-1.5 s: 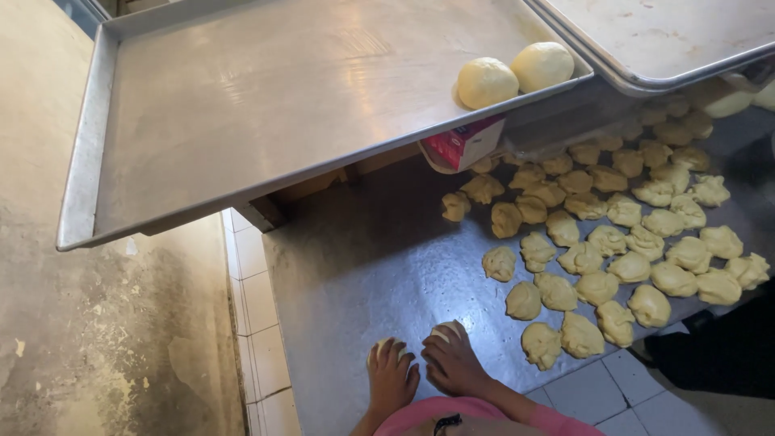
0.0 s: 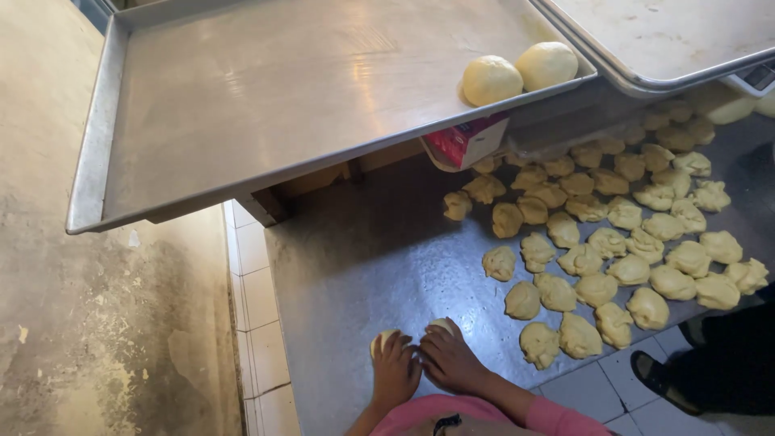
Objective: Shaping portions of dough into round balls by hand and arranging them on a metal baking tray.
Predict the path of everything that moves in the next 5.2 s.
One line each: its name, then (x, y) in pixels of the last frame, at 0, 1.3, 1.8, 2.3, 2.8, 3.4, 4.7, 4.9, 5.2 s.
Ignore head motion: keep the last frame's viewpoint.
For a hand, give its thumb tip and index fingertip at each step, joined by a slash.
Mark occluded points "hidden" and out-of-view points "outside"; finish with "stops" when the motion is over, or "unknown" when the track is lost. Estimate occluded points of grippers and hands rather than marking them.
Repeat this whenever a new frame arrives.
smooth pale dough ball: (387, 345) (376, 351) (378, 324) (378, 341) (376, 357) (359, 343) (369, 315) (358, 344) (370, 343)
smooth pale dough ball: (443, 332) (457, 340) (443, 312) (428, 326) (450, 344) (459, 316) (444, 303) (462, 322) (449, 319)
left hand: (413, 359)/(413, 343) (389, 367)/(387, 347) (397, 326)/(384, 309) (410, 337)/(407, 320) (387, 375)/(387, 355) (371, 344)/(361, 325) (389, 316)/(382, 302) (373, 354)/(367, 332) (404, 338)/(401, 330)
right hand: (426, 361)/(424, 346) (448, 363)/(446, 340) (432, 322)/(433, 310) (414, 344)/(410, 328) (451, 370)/(441, 346) (455, 324)/(455, 304) (429, 309)/(433, 296) (456, 340)/(454, 319) (419, 334)/(420, 321)

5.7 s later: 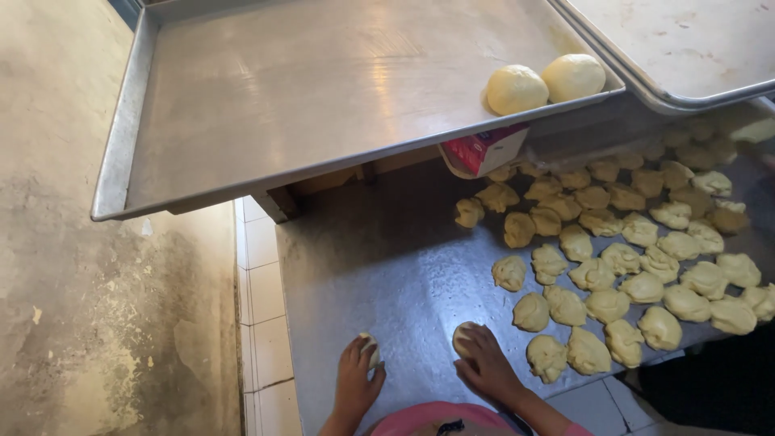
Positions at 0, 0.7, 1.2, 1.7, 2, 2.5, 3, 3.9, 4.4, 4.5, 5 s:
smooth pale dough ball: (367, 351) (368, 356) (372, 328) (381, 337) (358, 336) (376, 335) (369, 362) (379, 350) (369, 367) (373, 364) (366, 343)
smooth pale dough ball: (467, 339) (466, 343) (461, 313) (444, 322) (466, 313) (445, 319) (466, 342) (451, 333) (465, 346) (459, 344) (470, 326)
left hand: (383, 363)/(377, 345) (383, 375)/(383, 354) (392, 327)/(378, 310) (412, 334)/(410, 324) (376, 341)/(366, 323) (411, 329)/(407, 323) (392, 382)/(391, 369) (413, 343)/(411, 338) (384, 379)/(382, 367) (401, 378)/(400, 367) (380, 345)/(373, 331)
right hand: (456, 360)/(455, 343) (455, 364)/(453, 343) (446, 315)/(451, 301) (425, 333)/(425, 321) (455, 324)/(460, 304) (426, 325)/(428, 312) (455, 371)/(454, 351) (423, 349)/(421, 339) (452, 363)/(450, 350) (437, 369)/(438, 356) (462, 334)/(465, 318)

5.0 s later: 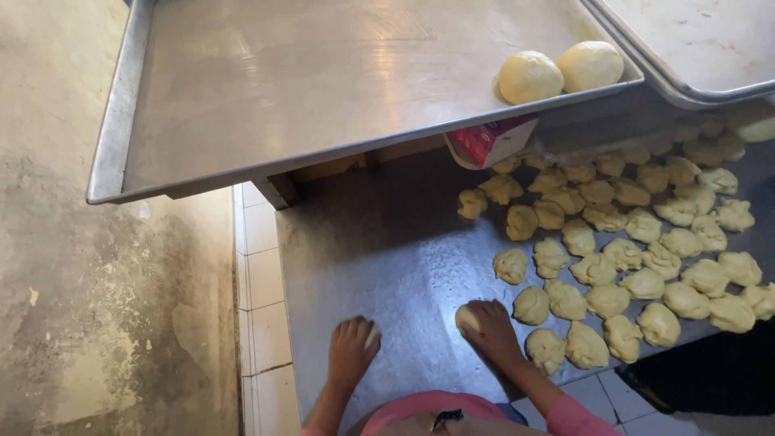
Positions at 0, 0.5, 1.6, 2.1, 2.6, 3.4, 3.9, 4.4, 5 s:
smooth pale dough ball: (366, 333) (378, 312) (375, 348) (361, 338) (378, 325) (369, 313) (378, 336) (370, 345) (358, 330)
smooth pale dough ball: (470, 319) (450, 300) (459, 335) (468, 316) (447, 307) (456, 302) (450, 325) (469, 331) (468, 315)
left hand: (379, 335)/(372, 321) (397, 314)/(391, 307) (397, 365)/(392, 352) (376, 344)/(369, 327) (407, 320)/(404, 309) (390, 313)/(382, 301) (409, 336)/(406, 327) (388, 360)/(386, 346) (371, 334)/(365, 318)
right hand: (461, 326)/(465, 310) (428, 309)/(438, 292) (446, 365)/(446, 344) (462, 323)/(460, 309) (430, 313)/(433, 299) (437, 310)/(443, 297) (422, 342)/(420, 330) (460, 350)/(460, 331) (461, 323)/(461, 307)

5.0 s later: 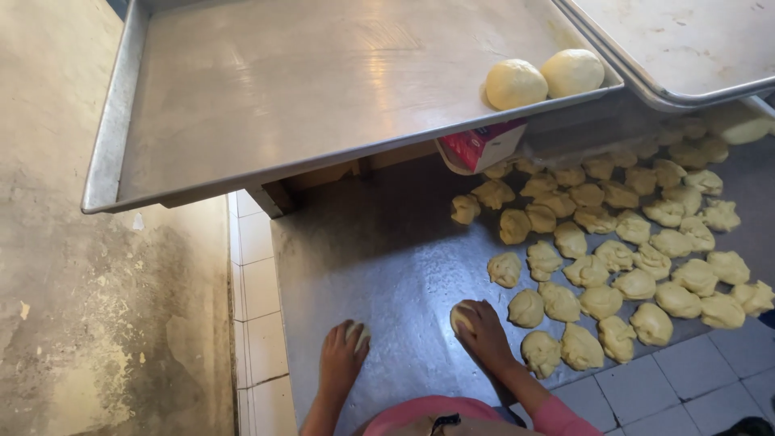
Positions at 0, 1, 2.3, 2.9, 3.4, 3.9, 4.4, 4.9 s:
smooth pale dough ball: (356, 337) (374, 345) (367, 350) (362, 337) (376, 327) (374, 348) (359, 338) (373, 315)
smooth pale dough ball: (465, 319) (452, 334) (463, 329) (467, 312) (446, 312) (452, 332) (470, 322) (444, 300)
left hand: (368, 340)/(363, 325) (403, 357)/(401, 351) (383, 363)/(378, 343) (373, 344)/(368, 324) (405, 321)/(403, 313) (406, 360)/(403, 348) (371, 348)/(366, 324) (393, 315)/(389, 301)
right hand: (458, 327)/(458, 311) (427, 358)/(427, 346) (457, 345)/(456, 327) (456, 317)/(459, 300) (421, 319)/(421, 310) (436, 357)/(437, 343) (461, 333)/(464, 316) (425, 306)/(428, 297)

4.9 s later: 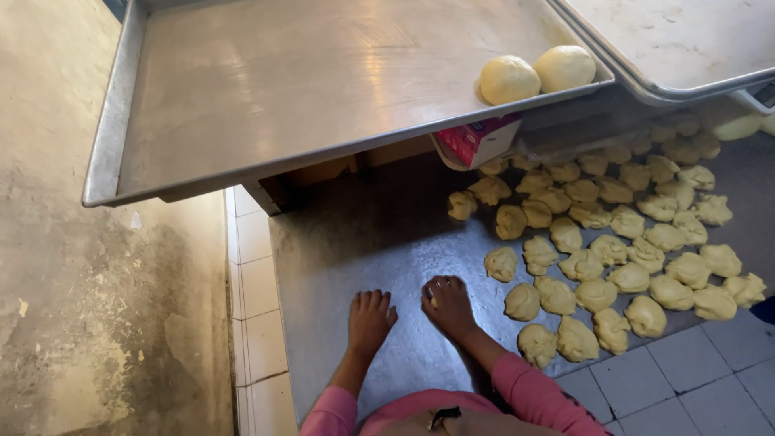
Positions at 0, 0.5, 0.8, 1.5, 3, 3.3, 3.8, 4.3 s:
smooth pale dough ball: (372, 310) (376, 335) (366, 310) (365, 317) (363, 322) (376, 330) (364, 328) (367, 309)
smooth pale dough ball: (442, 294) (447, 321) (455, 296) (459, 298) (465, 309) (444, 318) (460, 314) (449, 295)
left hand: (392, 310)/(387, 296) (405, 340)/(404, 332) (383, 307)/(372, 297) (378, 316)/(370, 303) (377, 329)/(373, 314) (406, 337)/(406, 324) (378, 343)/(378, 325) (382, 308)/(376, 294)
right hand: (423, 300)/(426, 292) (419, 341)/(418, 329) (438, 301)/(447, 289) (444, 302)/(452, 287) (453, 318)/(460, 296) (425, 333)/(427, 321) (450, 330)/(450, 310) (435, 305)/(440, 288)

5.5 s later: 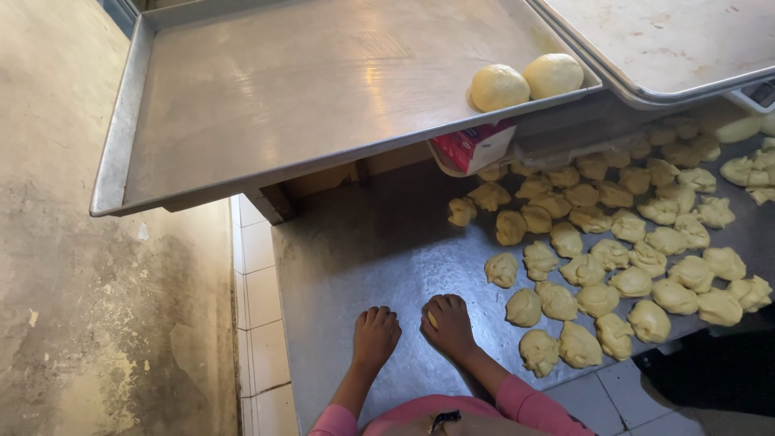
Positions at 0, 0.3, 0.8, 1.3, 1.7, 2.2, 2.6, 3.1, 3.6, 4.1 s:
smooth pale dough ball: (377, 325) (377, 328) (377, 332) (375, 320) (350, 224) (380, 107) (386, 112) (392, 114) (402, 116) (397, 128)
smooth pale dough ball: (440, 315) (440, 314) (443, 314) (445, 306) (485, 243) (445, 98) (441, 107) stops
left hand: (395, 324)/(393, 318) (400, 340)/(393, 320) (382, 352)/(391, 321) (382, 328)/(384, 308) (372, 245)/(366, 192) (409, 103)/(389, 83) (399, 66)/(396, 55) (424, 87)/(421, 65) (417, 125)/(413, 98) (431, 184)/(414, 132)
right hand: (423, 320)/(425, 312) (424, 319)/(426, 311) (424, 329)/(429, 298) (439, 321)/(437, 300) (486, 250)/(470, 221) (441, 105)/(431, 78) (444, 25)/(451, 4) (460, 71)/(442, 59) (454, 222)/(449, 210) (448, 218)/(454, 207)

